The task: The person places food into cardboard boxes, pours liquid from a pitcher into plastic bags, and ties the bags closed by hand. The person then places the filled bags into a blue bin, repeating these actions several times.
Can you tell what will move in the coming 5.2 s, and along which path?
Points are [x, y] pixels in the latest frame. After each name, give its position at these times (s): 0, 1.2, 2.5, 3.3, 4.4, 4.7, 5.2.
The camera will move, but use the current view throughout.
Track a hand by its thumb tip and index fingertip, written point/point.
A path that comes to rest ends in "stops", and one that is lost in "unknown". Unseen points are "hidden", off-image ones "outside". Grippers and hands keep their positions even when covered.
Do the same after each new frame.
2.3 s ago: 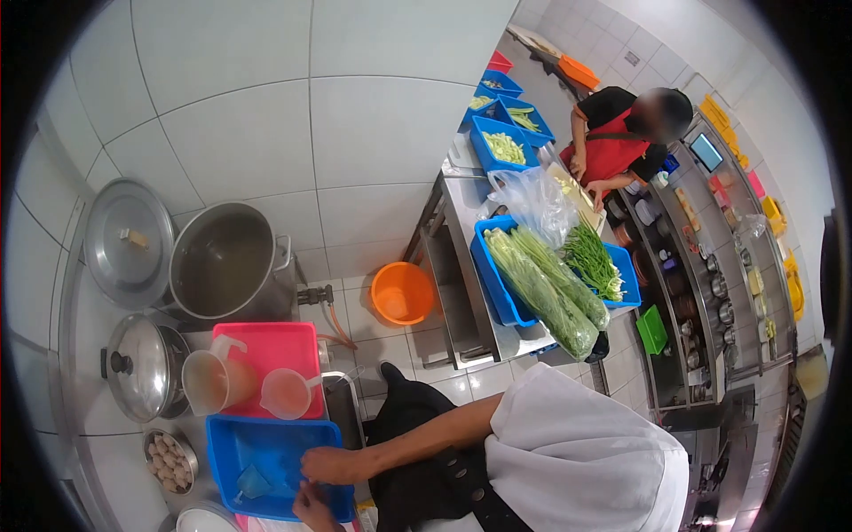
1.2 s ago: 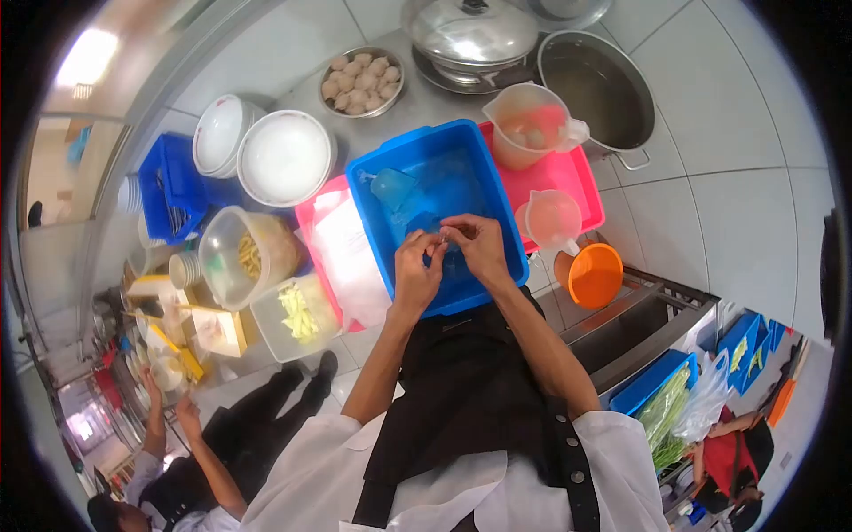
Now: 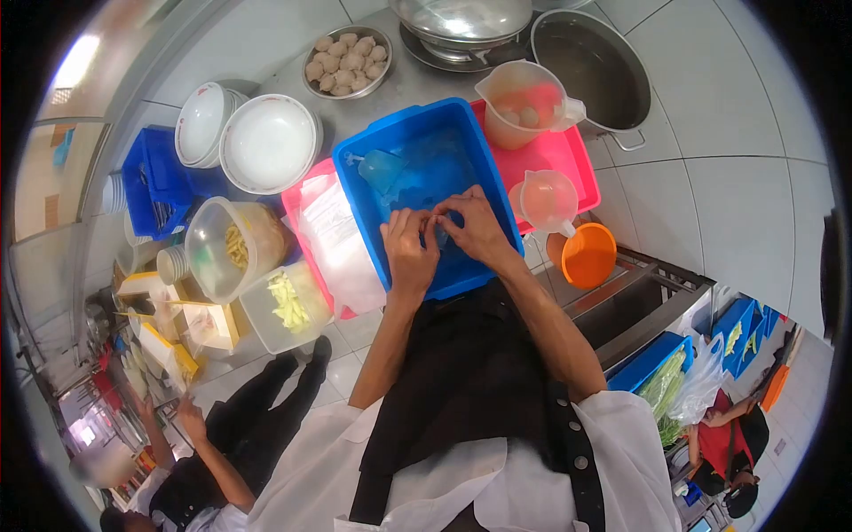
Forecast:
clear plastic bag of broth: [434, 229] [431, 245] [456, 232] [465, 210] [452, 215] [439, 236] [430, 219]
left hand: [432, 219]/[430, 219] [434, 233]/[433, 228] [438, 221]/[434, 218] [425, 213]/[421, 215] [438, 221]/[435, 229] [431, 215]/[432, 243] [428, 222]/[420, 234]
right hand: [439, 222]/[437, 215] [445, 238]/[447, 229] [446, 221]/[441, 222] [431, 230]/[434, 222] [439, 227]/[437, 223] [442, 227]/[438, 219] [439, 230]/[432, 224]

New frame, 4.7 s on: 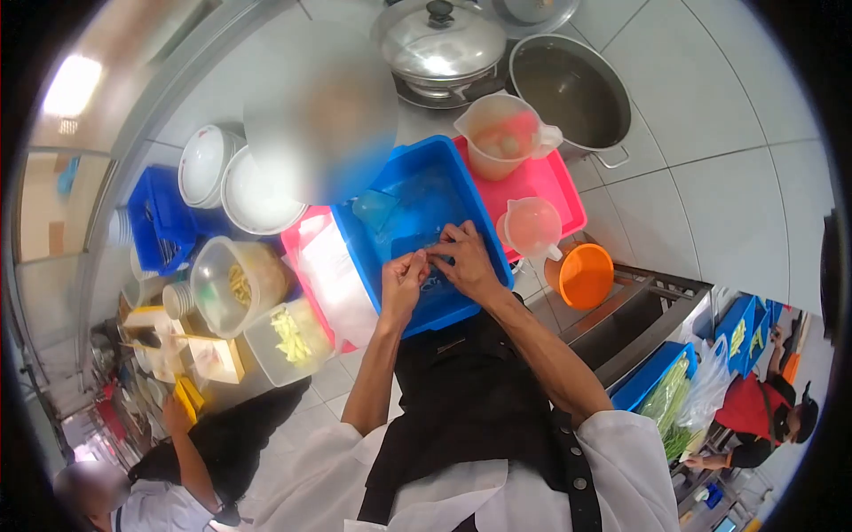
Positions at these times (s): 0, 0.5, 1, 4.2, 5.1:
clear plastic bag of broth: [429, 270] [425, 252] [418, 266] [391, 191] [391, 191]
left hand: [422, 250]/[425, 277] [421, 257]/[414, 269] [410, 246]/[418, 253] [304, 269]/[303, 243] [315, 258]/[318, 248]
right hand: [434, 261]/[429, 253] [431, 264]/[425, 258] [426, 257]/[422, 251] [343, 302]/[344, 287] [506, 307]/[527, 290]

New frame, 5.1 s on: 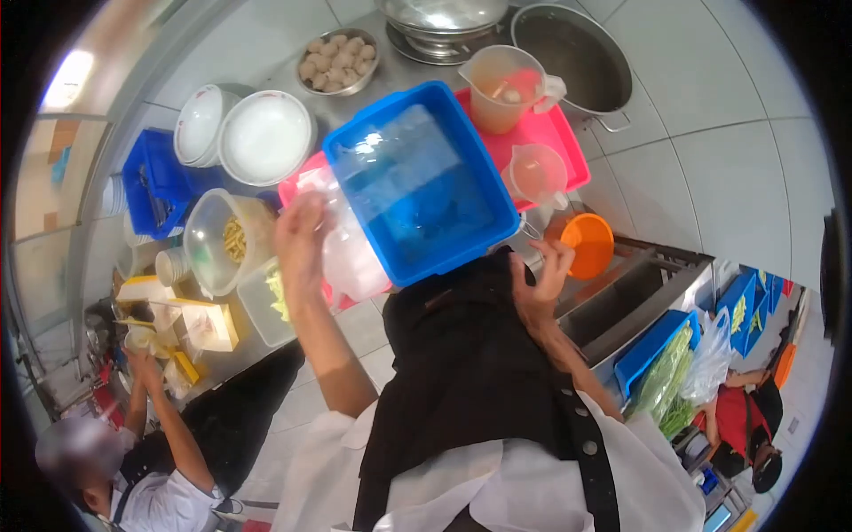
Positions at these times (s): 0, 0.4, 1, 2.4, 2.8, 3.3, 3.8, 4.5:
clear plastic bag: [373, 162] [331, 218] [448, 326] [364, 382] [412, 282] [487, 248] [482, 242] [439, 225]
left hand: [314, 200]/[317, 192] [271, 243]/[270, 239] [457, 316]/[453, 264] [334, 373]/[327, 382] [350, 312]/[349, 311] [498, 278]/[487, 288] [461, 271]/[470, 266] [446, 243]/[431, 238]
right hand: [512, 255]/[532, 238] [477, 257]/[479, 250] [494, 281]/[494, 279] [347, 302]/[344, 287] [483, 267]/[475, 269] [493, 284]/[515, 282] [499, 274]/[498, 278] [473, 232]/[472, 218]

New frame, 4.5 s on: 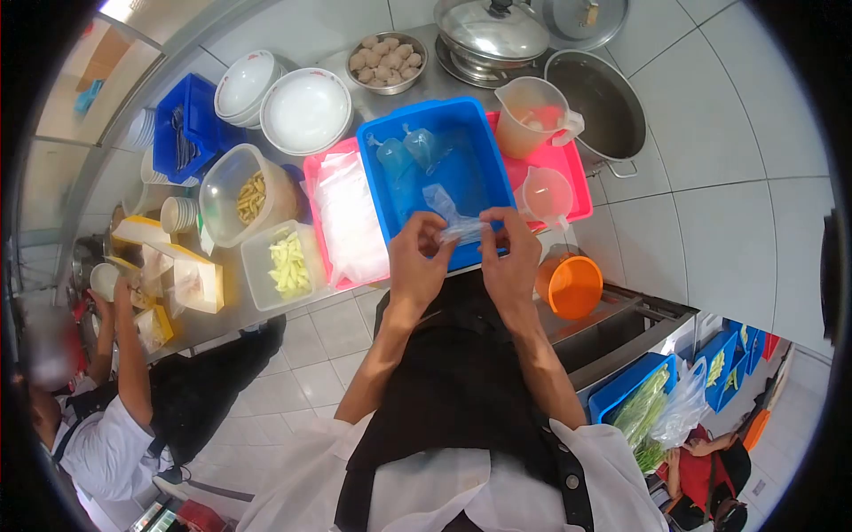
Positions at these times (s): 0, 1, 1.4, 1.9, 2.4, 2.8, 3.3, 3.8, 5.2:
small clear plastic pitcher: [546, 194] [546, 194] [546, 194] [546, 197] [546, 264] [500, 268] [498, 266] [498, 265] [492, 272]
clear plastic bag: [453, 219] [457, 198] [475, 220] [469, 233] [474, 231] [470, 226] [478, 233] [468, 238] [446, 248]
left hand: [456, 237]/[443, 230] [444, 216]/[438, 213] [463, 237]/[455, 230] [467, 253]/[456, 240] [468, 244]/[462, 242] [472, 252]/[465, 251] [473, 253]/[465, 249] [472, 255]/[465, 246] [447, 254]/[445, 251]
right hand: [482, 231]/[484, 217] [477, 220]/[481, 213] [491, 244]/[491, 238] [560, 229]/[564, 222] [573, 299]/[580, 287] [523, 300]/[530, 286] [519, 296]/[527, 281] [516, 296]/[526, 280] [502, 306]/[512, 286]

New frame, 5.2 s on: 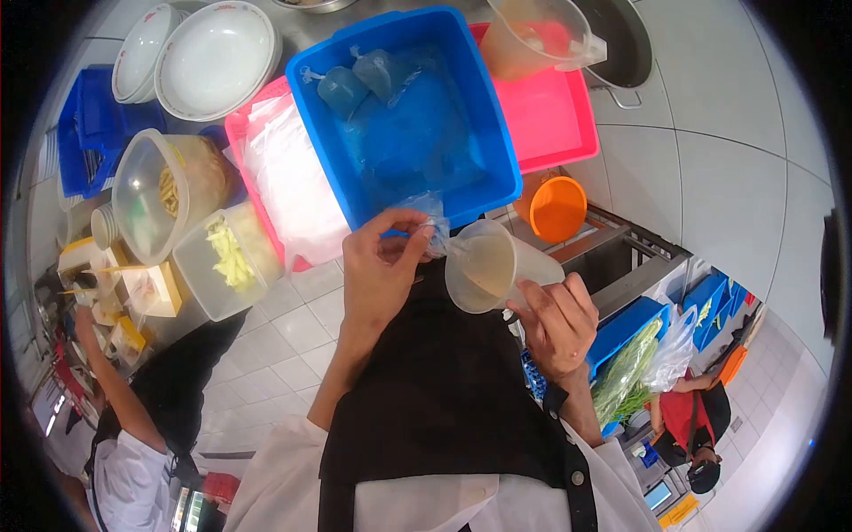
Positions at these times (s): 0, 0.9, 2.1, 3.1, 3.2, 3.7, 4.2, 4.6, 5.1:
small clear plastic pitcher: [495, 267] [493, 272] [497, 279] [501, 274] [500, 270] [573, 184] [561, 131] stops
clear plastic bag: [426, 219] [421, 223] [421, 226] [421, 223] [421, 222] [433, 189] [425, 197] [423, 199] [425, 205]
left hand: [429, 229]/[424, 222] [422, 243]/[420, 234] [420, 258]/[422, 242] [419, 256]/[422, 242] [418, 254]/[420, 240] [419, 190]/[426, 186] [426, 227]/[428, 219] [424, 239]/[422, 226] [422, 256]/[419, 232]
right hand: [506, 301]/[520, 281] [499, 313]/[516, 290] [500, 328]/[514, 302] [498, 324]/[507, 302] [500, 326]/[515, 299] [619, 228]/[621, 216] [584, 193]/[599, 183] [463, 224]/[457, 210] [473, 238]/[460, 221]

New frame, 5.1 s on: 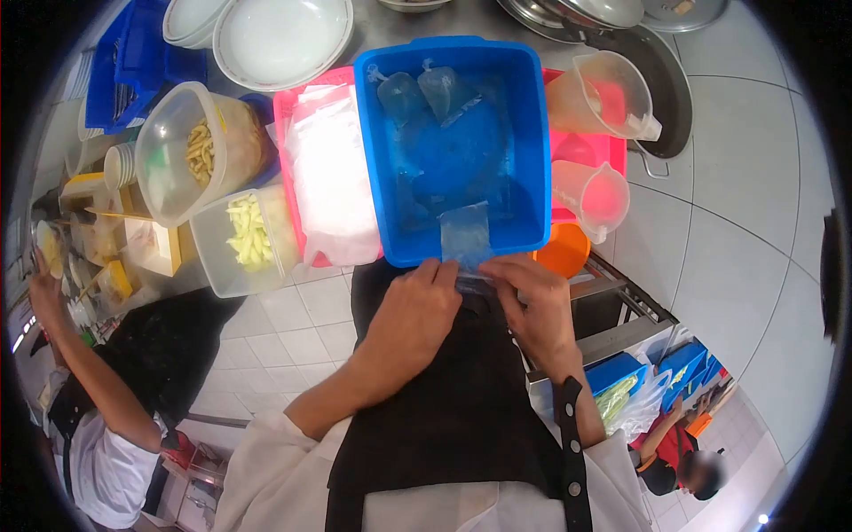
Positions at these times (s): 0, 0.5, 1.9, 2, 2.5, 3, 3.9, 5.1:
clear plastic bag: [466, 241] [495, 213] [485, 208] [485, 217] [482, 211] [471, 199] [470, 216] [453, 188]
left hand: [453, 288]/[455, 265] [515, 238]/[551, 174] [499, 224]/[495, 213] [501, 234]/[500, 221] [504, 228]/[505, 211] [489, 210]/[493, 193] [470, 213]/[466, 205] [450, 184]/[447, 183]
right hand: [501, 281]/[495, 263] [528, 239]/[535, 224] [520, 225]/[522, 215] [525, 234]/[527, 224] [504, 217]/[496, 209] [491, 201]/[486, 192] [496, 231]/[496, 222] [452, 170]/[451, 163]

